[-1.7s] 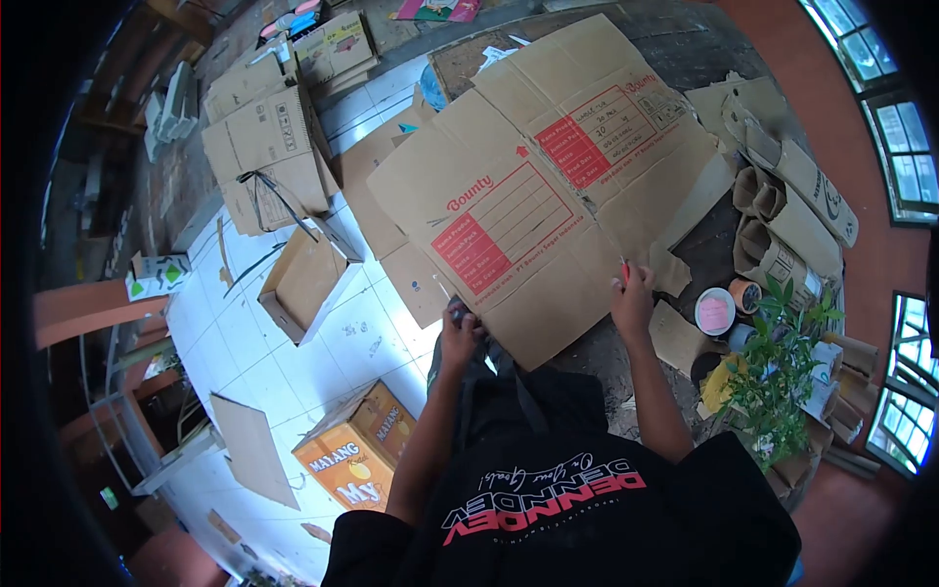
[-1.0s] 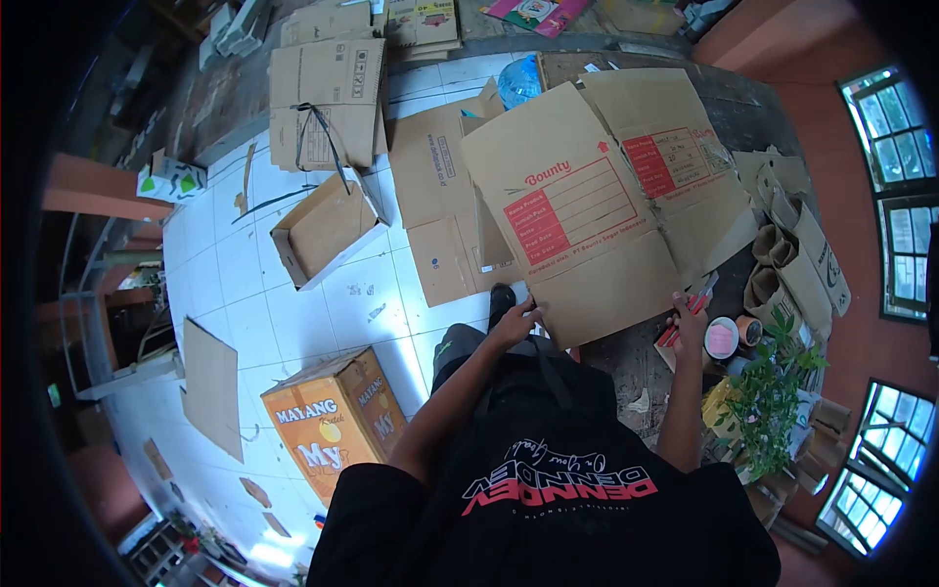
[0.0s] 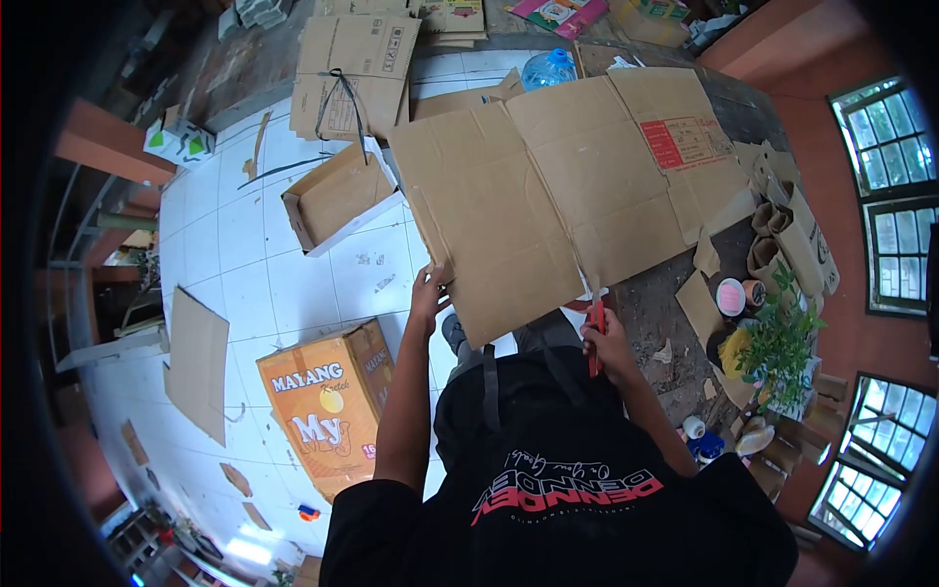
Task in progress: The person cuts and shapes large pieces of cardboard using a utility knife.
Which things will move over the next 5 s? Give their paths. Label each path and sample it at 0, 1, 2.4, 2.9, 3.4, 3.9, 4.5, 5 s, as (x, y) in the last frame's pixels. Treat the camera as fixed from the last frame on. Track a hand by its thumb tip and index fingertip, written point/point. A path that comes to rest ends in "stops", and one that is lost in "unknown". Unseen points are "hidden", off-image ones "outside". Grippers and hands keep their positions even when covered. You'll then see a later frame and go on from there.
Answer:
red utility knife: (596, 317) (611, 197) (532, 153) (527, 153) (536, 165) (539, 178) (550, 199) (548, 196)
large flattened cardboard box with red print: (616, 173) (616, 148) (604, 147) (599, 144) (600, 148) (603, 147) (609, 152) (611, 152)
smaller brown cardboard panel: (481, 220) (508, 188) (503, 196) (500, 191) (500, 189) (498, 184) (513, 184) (518, 190)
left hand: (442, 262)/(440, 264) (505, 154)/(487, 141) (514, 160)/(510, 151) (514, 159)/(510, 151) (514, 159)/(510, 151) (516, 160)/(514, 149) (520, 160)/(514, 154) (547, 174)/(524, 162)
right hand: (581, 328)/(588, 312) (599, 205)/(602, 208) (533, 165)/(541, 159) (529, 164)/(536, 159) (539, 182)/(547, 177) (543, 192)/(549, 189) (554, 211)/(560, 210) (553, 212)/(558, 208)

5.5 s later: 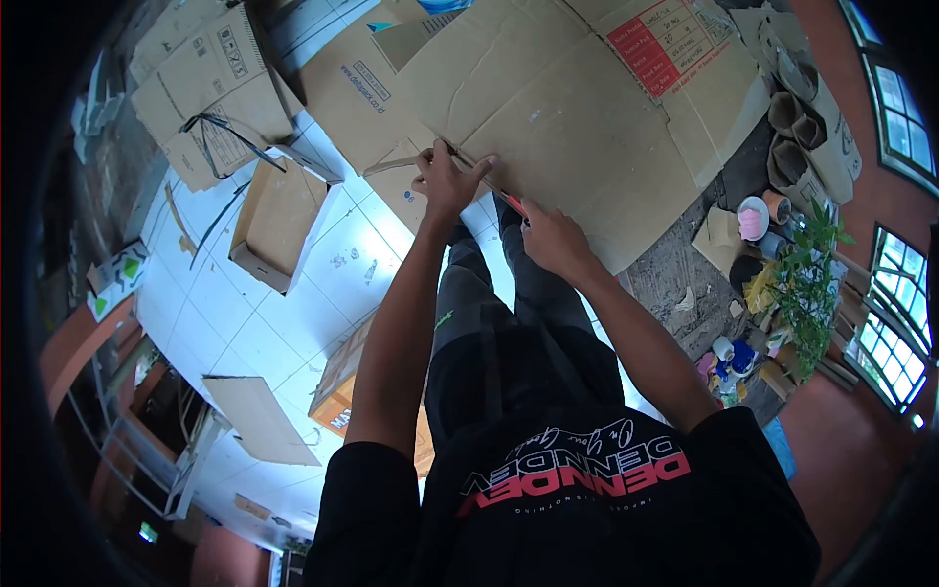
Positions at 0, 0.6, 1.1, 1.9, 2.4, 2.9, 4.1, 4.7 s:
red utility knife: (512, 203) (514, 209) (518, 214) (550, 236) (567, 250) (567, 246) (567, 248) (579, 270)
large flattened cardboard box with red print: (575, 95) (577, 101) (582, 102) (587, 103) (587, 100) (591, 95) (697, 56) (697, 56)
smaller brown cardboard panel: (458, 173) (459, 177) (464, 184) (477, 184) (481, 187) (483, 180) (464, 216) (392, 298)
left hand: (493, 163)/(453, 150) (495, 160)/(454, 151) (497, 162)/(450, 152) (501, 160)/(452, 149) (503, 159)/(455, 148) (502, 159)/(461, 146) (479, 219)/(488, 216) (347, 309)/(341, 304)
right hand: (531, 229)/(531, 207) (525, 236)/(532, 221) (529, 237)/(533, 219) (562, 264)/(562, 242) (583, 283)/(585, 260) (585, 276)/(585, 256) (578, 269)/(580, 251) (564, 303)/(574, 272)

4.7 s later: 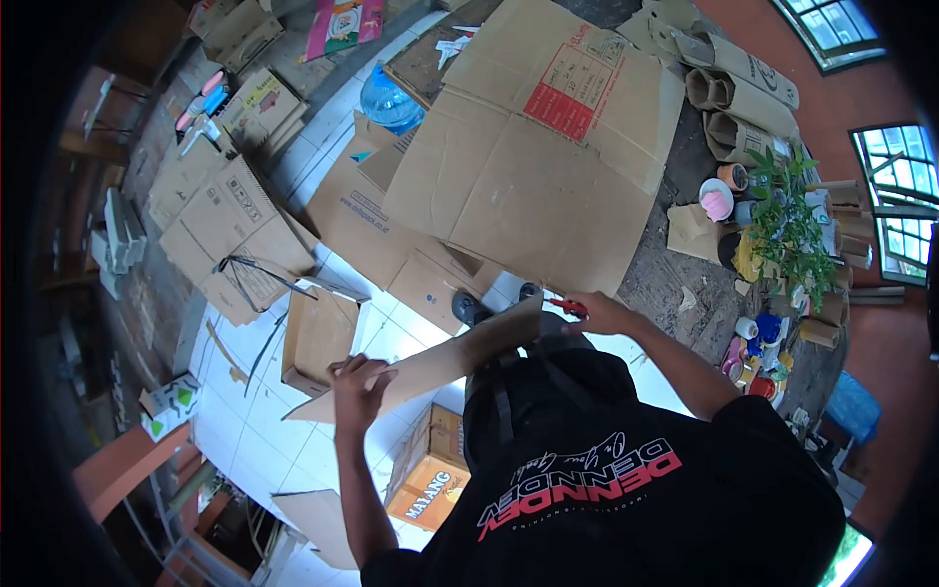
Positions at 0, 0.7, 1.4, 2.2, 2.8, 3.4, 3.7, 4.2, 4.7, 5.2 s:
red utility knife: (568, 305) (595, 213) (641, 186) (588, 103) (657, 210) (596, 96) (591, 92) (592, 76) (606, 116) (665, 178)
smaller brown cardboard panel: (425, 367) (470, 224) (559, 155) (571, 149) stops
left hand: (390, 376)/(385, 373) (370, 194)/(371, 211) (536, 119)/(505, 101) (569, 124)/(543, 98) (568, 125)/(544, 98) (568, 124)/(544, 99) (568, 126)/(554, 104) (579, 123)/(561, 99) unknown
right hand: (563, 335)/(566, 309) (574, 233)/(578, 232) (632, 194)/(633, 199) (597, 104)/(589, 104) (666, 213)/(658, 210) (607, 101)/(594, 95) (599, 100)/(591, 101) (597, 81)/(593, 87) (621, 131)/(606, 118) (675, 179)/(658, 168)

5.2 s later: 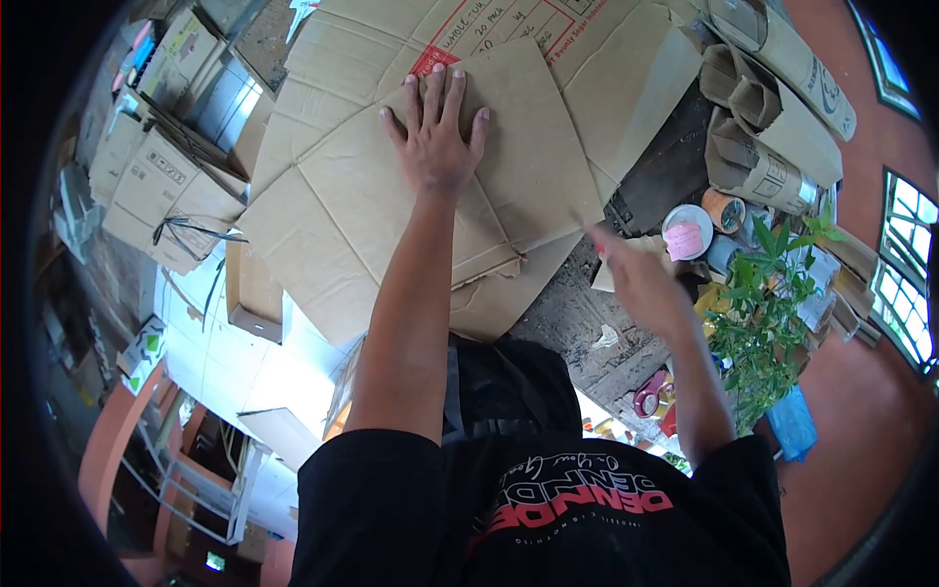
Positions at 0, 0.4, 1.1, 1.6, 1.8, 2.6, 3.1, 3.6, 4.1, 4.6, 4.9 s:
red utility knife: (594, 238) (510, 58) (596, 242) (528, 58) (550, 106) (576, 111) (575, 135) (611, 276) (480, 81) (552, 266) (544, 224)
right hand: (608, 247)/(592, 215) (529, 83)/(515, 58) (612, 264)/(601, 231) (541, 79)/(530, 55) (570, 134)/(557, 105) (589, 121)/(578, 91) (588, 147)/(574, 116) (619, 289)/(608, 255) (493, 105)/(486, 79) (561, 295)/(555, 258) (558, 243)/(545, 214)

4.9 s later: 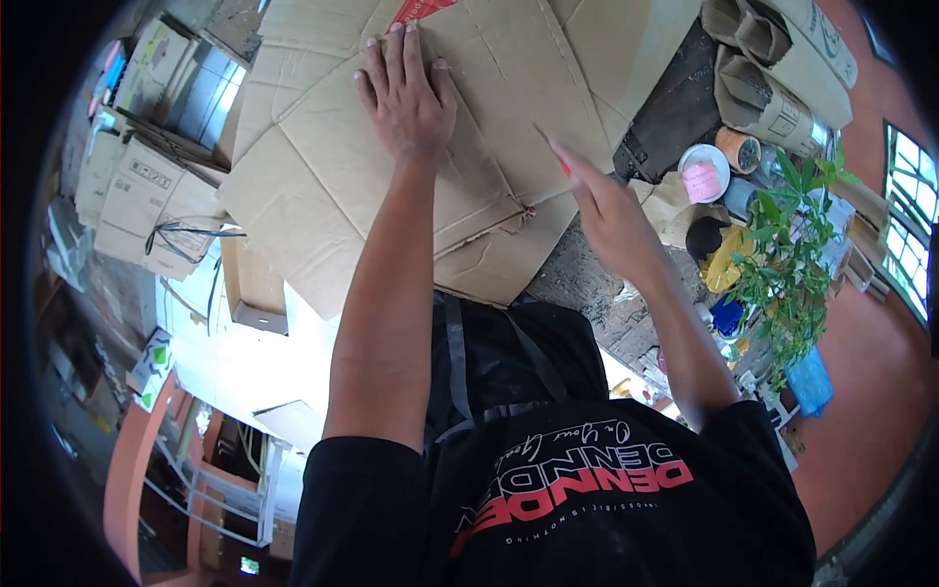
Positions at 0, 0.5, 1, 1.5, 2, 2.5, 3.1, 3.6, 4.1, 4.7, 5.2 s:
red utility knife: (560, 158) (478, 48) (559, 205) (585, 172) (582, 131) (422, 14) (587, 207) (429, 24) (547, 161) (492, 77) (408, 23)
left hand: (443, 61)/(417, 26) (441, 62)/(412, 28) (444, 59)/(413, 26) (474, 81)/(427, 32) (453, 73)/(398, 35) (441, 72)/(391, 40) (440, 66)/(395, 36) (435, 68)/(393, 37) unknown
right hand: (578, 177)/(560, 148) (497, 70)/(480, 47) (575, 231)/(563, 193) (608, 203)/(588, 167) (603, 148)/(582, 115) (454, 37)/(434, 20) (605, 217)/(590, 188) (442, 37)/(427, 19) (572, 191)/(553, 158) (483, 87)/(476, 52) (427, 37)/(415, 13)

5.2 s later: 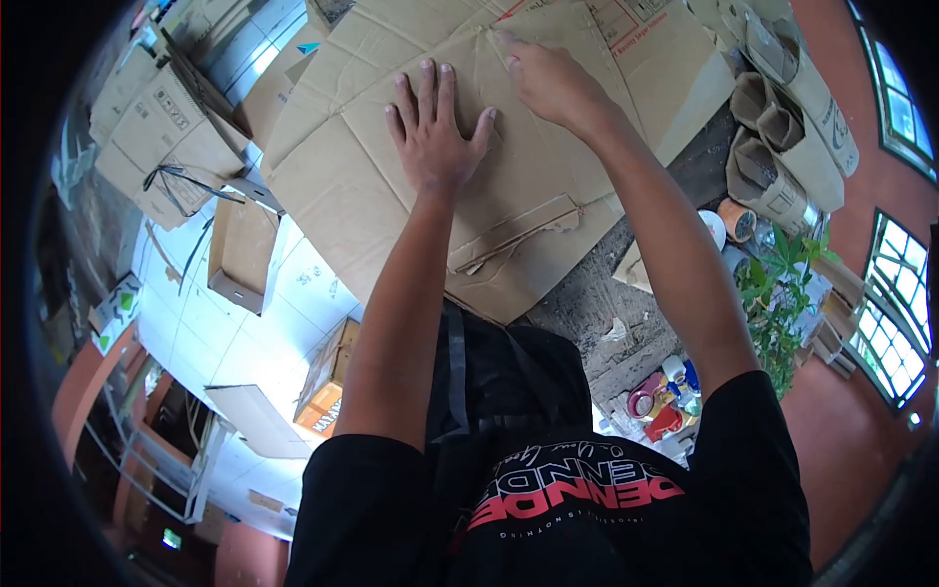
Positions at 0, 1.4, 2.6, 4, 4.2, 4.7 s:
red utility knife: (500, 41) (603, 175) (552, 64) (550, 51) (576, 102) (610, 221)
smaller brown cardboard panel: (496, 139) (496, 139) (531, 133) stops
left hand: (492, 113)/(447, 67) (491, 129)/(458, 82) (518, 112)/(476, 72) (519, 93)/(501, 51) unknown
right hand: (516, 60)/(506, 35) (597, 199)/(597, 149) (561, 93)/(555, 60) (561, 68)/(545, 38) (590, 126)/(574, 91) (617, 249)/(614, 210)

